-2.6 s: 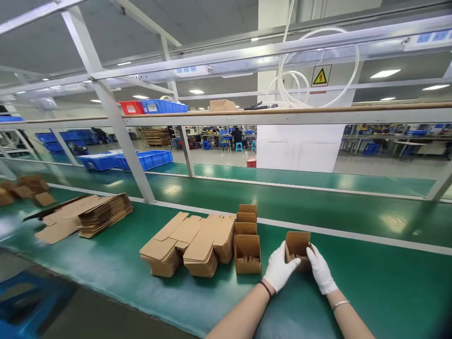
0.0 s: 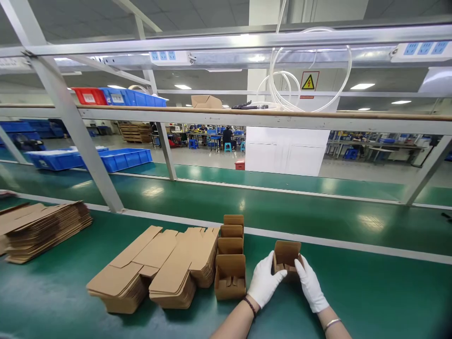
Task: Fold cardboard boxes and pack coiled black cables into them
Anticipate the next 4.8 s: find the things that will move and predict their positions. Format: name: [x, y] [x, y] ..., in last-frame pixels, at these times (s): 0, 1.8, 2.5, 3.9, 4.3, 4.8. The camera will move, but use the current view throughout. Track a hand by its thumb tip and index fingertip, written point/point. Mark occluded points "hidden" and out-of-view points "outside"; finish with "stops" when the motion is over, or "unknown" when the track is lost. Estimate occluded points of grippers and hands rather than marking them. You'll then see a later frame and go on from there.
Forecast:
left hand: [284, 271]/[274, 251] [274, 258]/[267, 252] [281, 269]/[273, 253] [286, 275]/[276, 253] [284, 272]/[272, 250] [284, 271]/[274, 253]
right hand: [297, 259]/[293, 252] [289, 263]/[289, 252] [302, 258]/[299, 245] [302, 272]/[302, 248] [309, 266]/[307, 246] [304, 261]/[300, 246]

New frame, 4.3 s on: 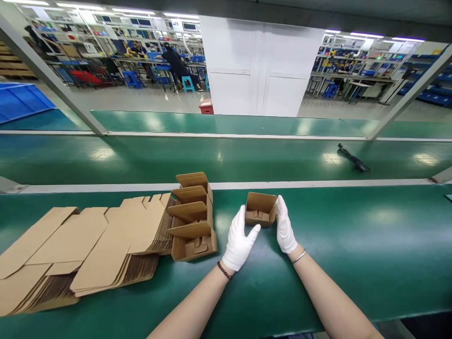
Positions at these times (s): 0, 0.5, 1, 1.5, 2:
right hand: [282, 217]/[282, 197] [278, 213]/[274, 198] [277, 212]/[273, 198] stops

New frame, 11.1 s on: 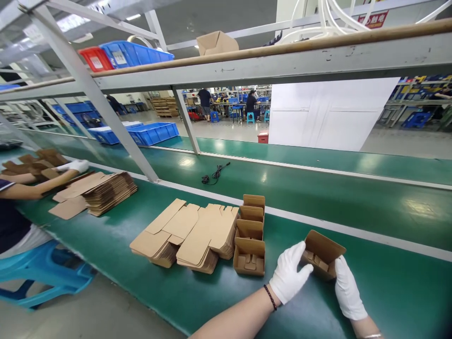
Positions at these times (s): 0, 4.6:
small open brown cardboard box: [322, 255] [311, 247]

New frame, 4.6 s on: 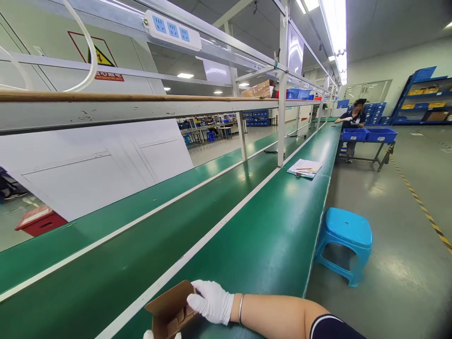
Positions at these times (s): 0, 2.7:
small open brown cardboard box: [173, 312] [182, 308]
right hand: [184, 299]/[185, 298] [195, 291]/[188, 289]

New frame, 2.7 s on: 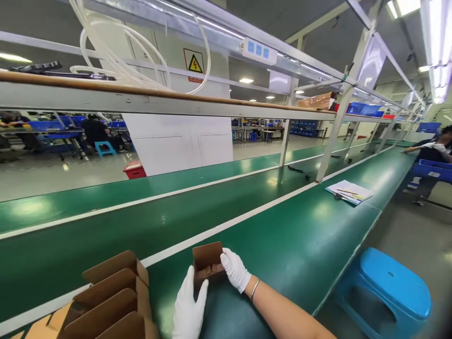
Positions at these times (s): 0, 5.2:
coiled black power cable: [298, 170] [252, 184]
right hand: [222, 255]/[215, 253] [254, 199]/[258, 198]

